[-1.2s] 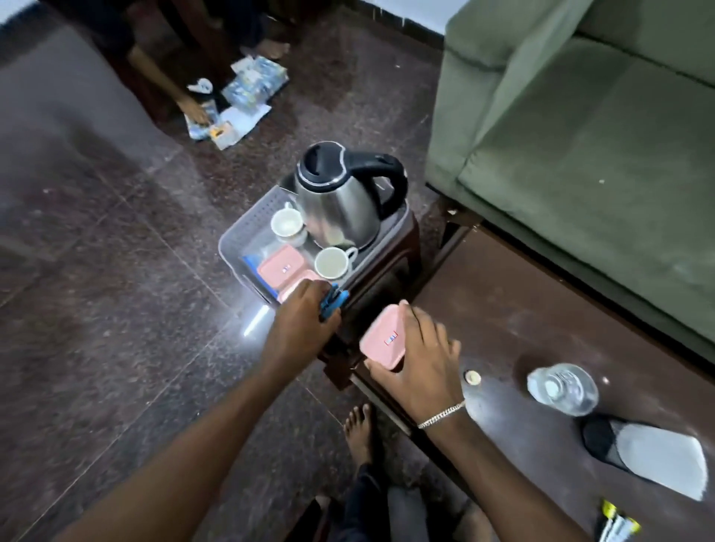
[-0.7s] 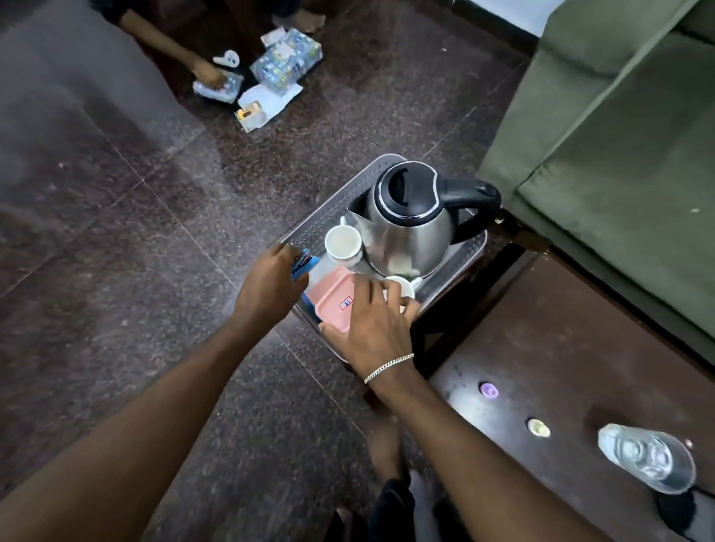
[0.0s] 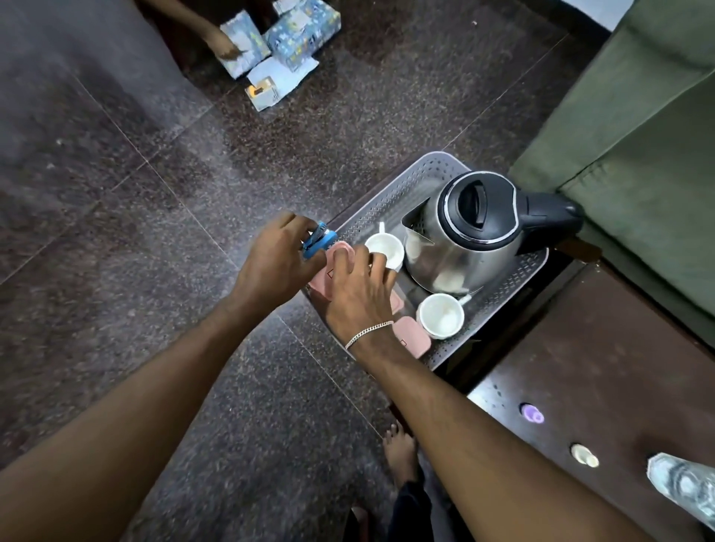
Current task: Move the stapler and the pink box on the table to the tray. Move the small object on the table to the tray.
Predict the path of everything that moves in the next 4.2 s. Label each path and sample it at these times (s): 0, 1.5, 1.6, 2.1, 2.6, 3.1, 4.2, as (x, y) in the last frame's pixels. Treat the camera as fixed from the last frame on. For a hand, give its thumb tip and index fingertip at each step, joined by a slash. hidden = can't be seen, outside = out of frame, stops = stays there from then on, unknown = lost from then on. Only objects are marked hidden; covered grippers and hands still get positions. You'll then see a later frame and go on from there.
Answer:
blue stapler: (318, 239) (331, 271) stops
small cream bottle: (584, 455) (584, 455) (584, 455) (584, 455) (593, 464) (580, 457) (372, 306)
bunch of yellow-tipped sachets: outside outside outside outside outside outside (395, 326)
left hand: (321, 252)/(314, 229) (442, 354)/(433, 322) (493, 399)/(491, 363) (623, 519)/(618, 475) (599, 474)/(593, 463) (589, 466)/(582, 458) (369, 319)/(374, 301)
right hand: (314, 280)/(344, 257) (493, 404)/(503, 378) (540, 449)/(551, 422) outside outside outside (388, 341)/(408, 317)

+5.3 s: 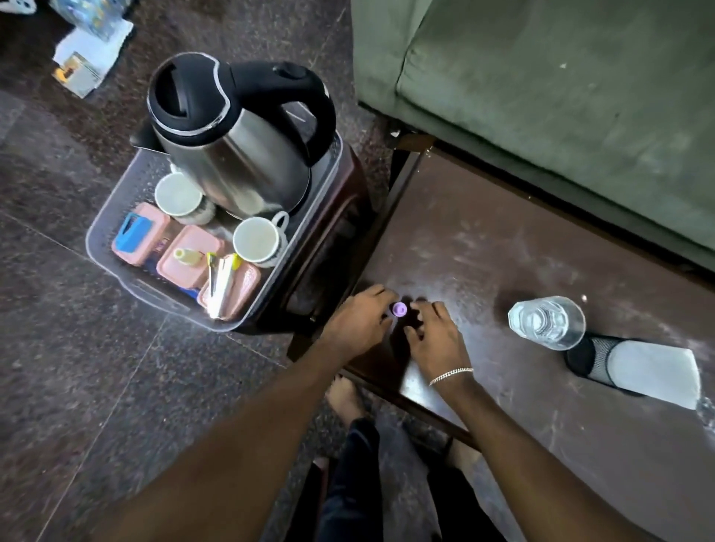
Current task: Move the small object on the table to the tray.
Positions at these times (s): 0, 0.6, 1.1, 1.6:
small purple bottle: (399, 310) (367, 295) (208, 242) (196, 236)
left hand: (390, 319)/(394, 301) (351, 295)/(354, 291) (174, 255)/(188, 237) (184, 257)/(177, 241)
right hand: (409, 330)/(411, 307) (367, 301)/(364, 289) (198, 249)/(194, 233) (190, 240)/(188, 226)

